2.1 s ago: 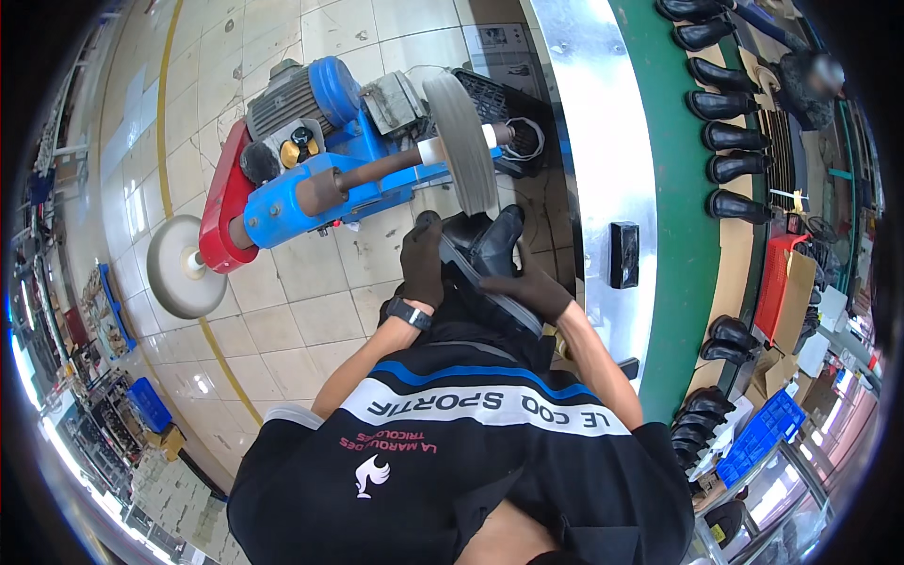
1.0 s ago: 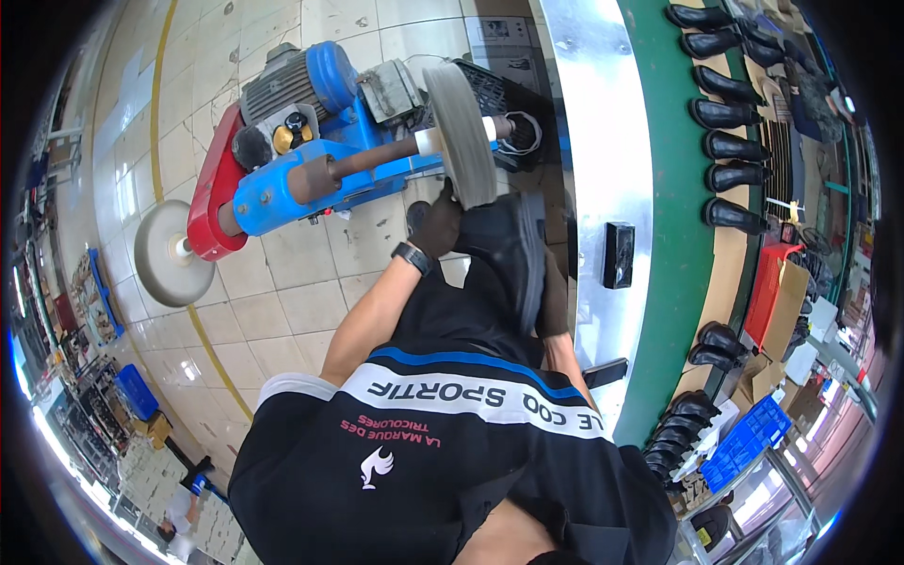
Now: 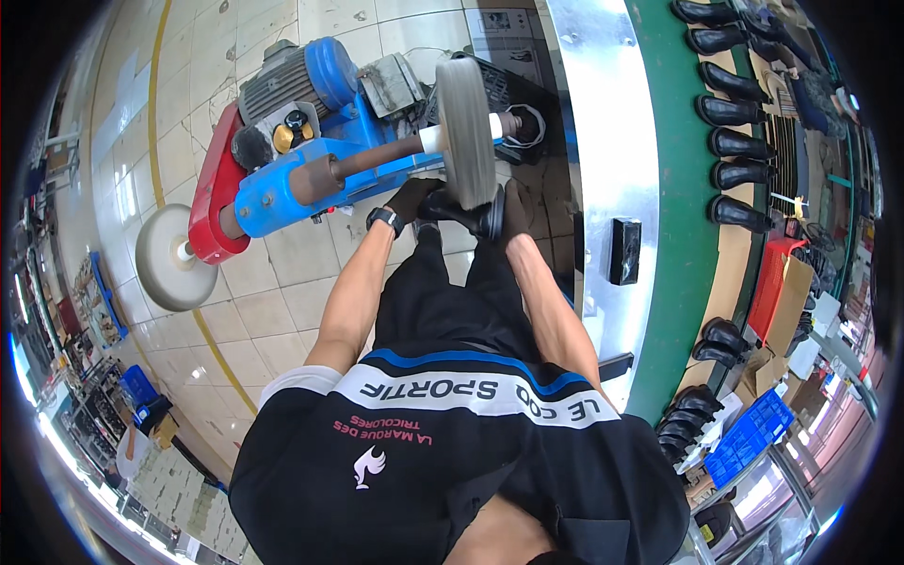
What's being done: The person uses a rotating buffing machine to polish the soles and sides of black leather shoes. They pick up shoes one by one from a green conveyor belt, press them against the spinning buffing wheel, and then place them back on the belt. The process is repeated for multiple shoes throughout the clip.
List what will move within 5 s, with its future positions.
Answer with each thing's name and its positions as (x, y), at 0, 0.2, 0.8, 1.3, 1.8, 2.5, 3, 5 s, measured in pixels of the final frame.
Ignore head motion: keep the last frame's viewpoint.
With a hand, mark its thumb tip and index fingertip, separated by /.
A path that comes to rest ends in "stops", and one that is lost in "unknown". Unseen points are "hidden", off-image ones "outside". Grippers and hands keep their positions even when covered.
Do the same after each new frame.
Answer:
black leather ankle boot: (466, 210) (446, 211) (703, 305) (744, 323) (729, 324) stops
black leather ankle boot: (739, 213) (739, 213) (739, 213) (739, 213) (732, 218) (679, 310) (528, 265) (532, 261)
left hand: (436, 199)/(449, 189) (408, 213)/(416, 203) (505, 222)/(517, 219) (495, 221)/(486, 221) (538, 232)/(521, 235) (601, 221)/(601, 235) (453, 192)/(491, 189) (450, 183)/(490, 182)
right hand: (516, 176)/(474, 181) (496, 174)/(468, 176) (675, 315)/(672, 303) (710, 314)/(708, 308) (723, 198)/(723, 225) (689, 314)/(724, 273) (534, 293)/(529, 275) (541, 300)/(545, 275)

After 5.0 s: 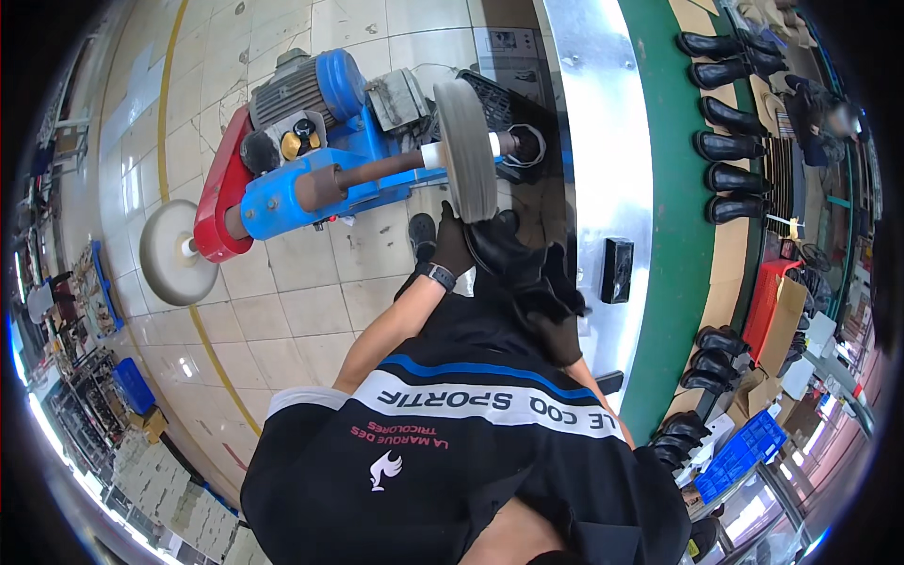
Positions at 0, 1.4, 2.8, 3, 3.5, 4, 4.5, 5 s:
black leather ankle boot: (523, 275) (465, 256) (488, 260) (477, 272) (487, 286) (501, 258) (503, 260) (486, 265)
left hand: (447, 199)/(486, 198) (499, 199)/(492, 202) (453, 193)/(467, 201) (433, 208)/(446, 213) (439, 232)/(455, 225) (465, 222)/(470, 206) (470, 221)/(476, 201) (445, 214)/(466, 220)
right hand: (532, 314)/(537, 290) (472, 256)/(460, 250) (494, 244)/(475, 245) (485, 253)/(465, 256) (509, 318)/(506, 258) (528, 277)/(509, 258) (526, 269)/(540, 241) (510, 271)/(511, 245)

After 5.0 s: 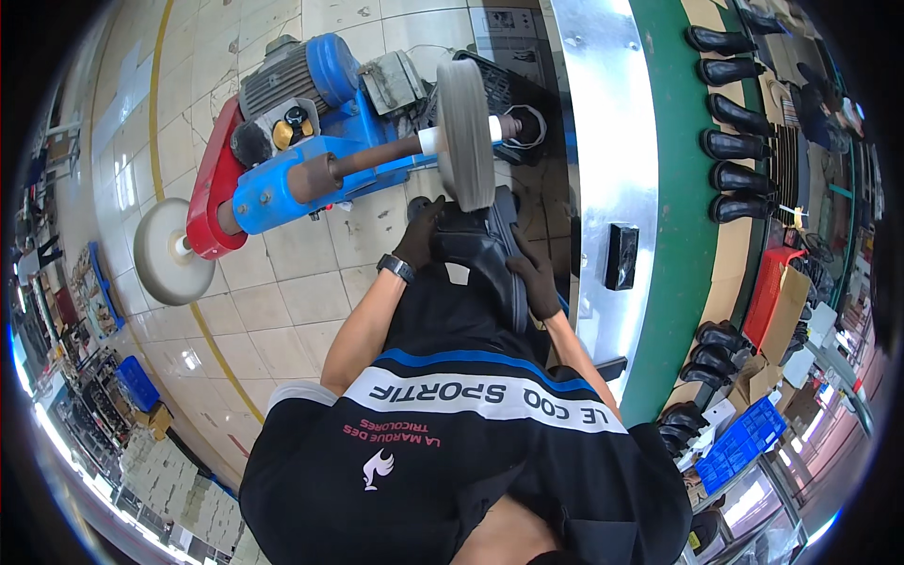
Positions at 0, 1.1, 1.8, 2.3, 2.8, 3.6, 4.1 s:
black leather ankle boot: (487, 251) (491, 237) (516, 264) (450, 225) (442, 228) (731, 313) (726, 322)
left hand: (445, 201)/(466, 207) (437, 245)/(449, 232) (477, 248)/(479, 232) (425, 239)/(424, 227) (409, 246)/(409, 234) (722, 292)/(720, 287) (590, 287)/(598, 281)
right hand: (513, 260)/(514, 231) (526, 229)/(523, 209) (556, 249)/(529, 237) (477, 190)/(463, 197) (472, 175)/(460, 181) (714, 327)/(712, 319) (695, 265)/(692, 277)

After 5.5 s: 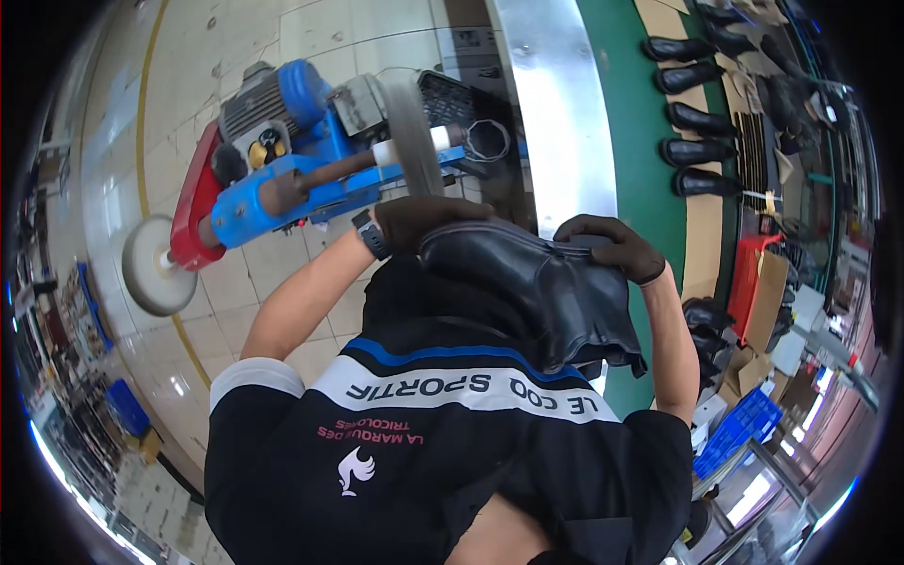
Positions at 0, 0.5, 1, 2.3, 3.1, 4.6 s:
black leather ankle boot: (544, 290) (577, 277) (504, 272) (410, 250) (441, 229) (449, 229)
left hand: (473, 223)/(495, 214) (473, 184)/(491, 187) (424, 206)/(452, 202) (417, 194)/(437, 193) (402, 195)/(410, 195) (514, 196)/(511, 186)
right hand: (591, 250)/(559, 230) (639, 319)/(608, 274) (521, 321)/(514, 307) (442, 270)/(423, 227) (463, 218)/(444, 223) (434, 226)/(440, 192)

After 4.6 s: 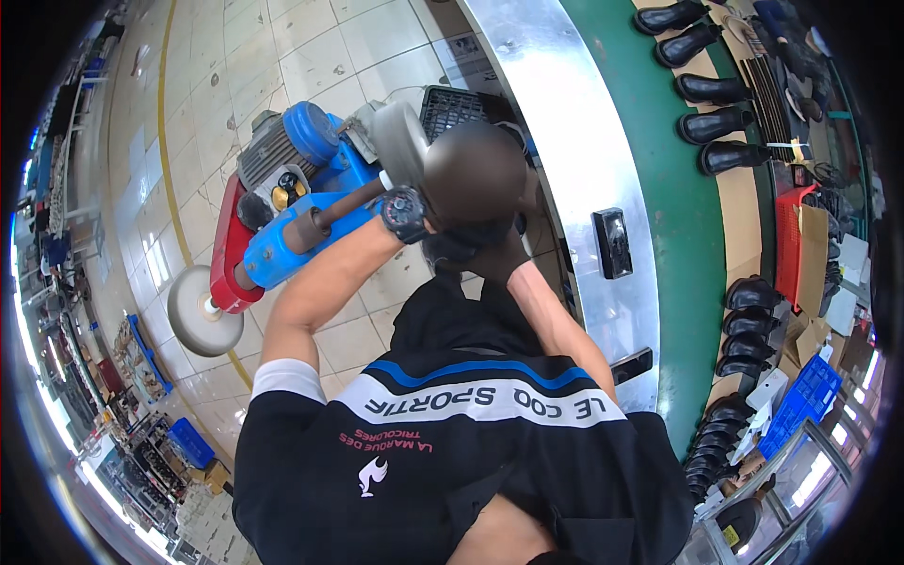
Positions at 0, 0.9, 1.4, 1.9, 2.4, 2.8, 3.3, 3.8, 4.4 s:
black leather ankle boot: (469, 243) (455, 240) (451, 267) (465, 245) (447, 267) (475, 260) (480, 281) (486, 263) (481, 262)
left hand: (520, 201)/(514, 192) (440, 214)/(453, 213) (440, 241)/(452, 237) (448, 211)/(450, 204) (405, 236)/(415, 233) (428, 252)/(429, 248) (459, 232)/(474, 228) (450, 231)/(445, 208) (439, 248)/(452, 230)
right hand: (453, 243)/(455, 207) (440, 227)/(434, 235) (436, 277)/(448, 263) (452, 241)/(442, 251) (434, 271)/(432, 274) (482, 320)/(499, 247) (491, 305)/(493, 253) (515, 269)/(493, 266) (511, 314)/(525, 264)

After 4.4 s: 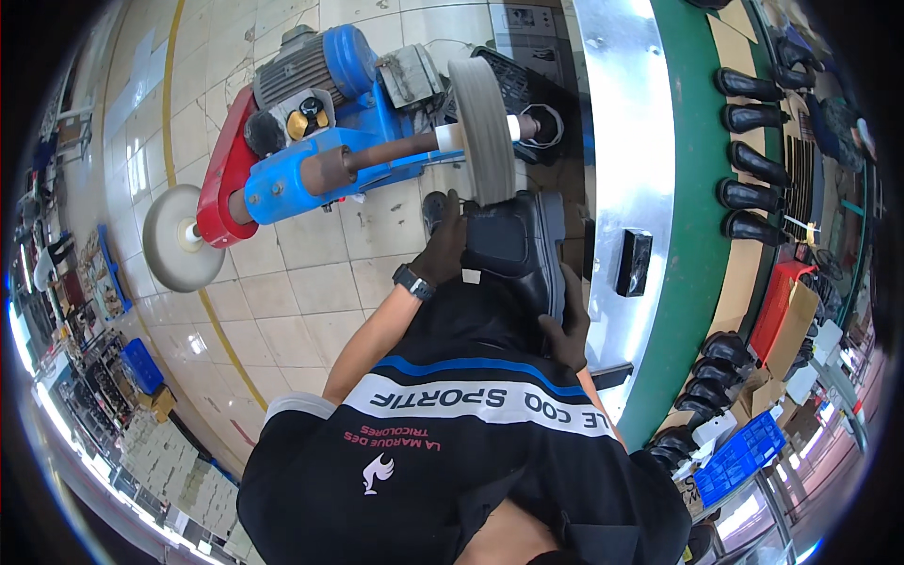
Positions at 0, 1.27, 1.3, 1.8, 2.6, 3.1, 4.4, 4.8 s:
black leather ankle boot: (520, 251) (451, 214) (450, 220) (705, 291) (733, 336) stops
black polishing wax block: (634, 263) (634, 263) (634, 263) (634, 263) (634, 263) (620, 246) (492, 228) (531, 233)
left hand: (476, 223)/(490, 207) (419, 218)/(429, 210) (419, 226)/(428, 217) (627, 198)/(645, 225) (577, 250)/(568, 245) (555, 231)/(556, 239) (486, 223)/(486, 201) (462, 217)/(474, 213)
right hand: (539, 313)/(562, 266) (505, 171)/(479, 184) (505, 173)/(477, 190) (701, 334)/(699, 320) (660, 267)/(664, 265) (594, 263)/(616, 246) (475, 253)/(505, 215) (509, 249)/(546, 213)

